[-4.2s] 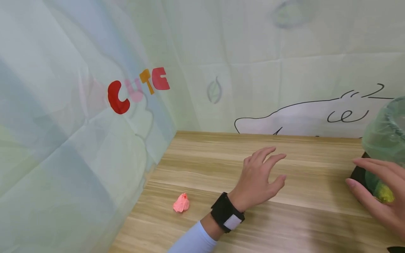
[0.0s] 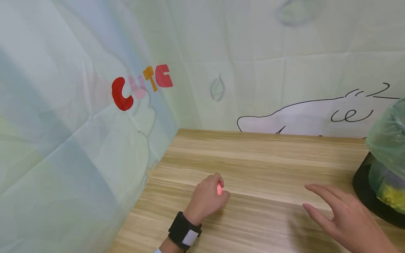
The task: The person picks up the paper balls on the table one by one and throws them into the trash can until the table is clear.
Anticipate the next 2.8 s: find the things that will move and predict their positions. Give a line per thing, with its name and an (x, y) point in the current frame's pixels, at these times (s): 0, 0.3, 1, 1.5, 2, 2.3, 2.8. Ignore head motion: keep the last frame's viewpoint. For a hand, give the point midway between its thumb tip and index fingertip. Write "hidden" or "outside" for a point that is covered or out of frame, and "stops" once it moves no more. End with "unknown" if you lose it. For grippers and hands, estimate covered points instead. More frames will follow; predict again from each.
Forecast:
pink crumpled paper ball: (219, 189) (228, 189) (247, 191) (268, 189) (293, 189) (312, 189) hidden
left hand: (216, 189) (224, 191) (245, 189) (270, 189) (292, 189) (311, 192) unknown
right hand: (294, 197) (297, 195) (307, 193) (312, 192) (322, 189) (327, 185) unknown

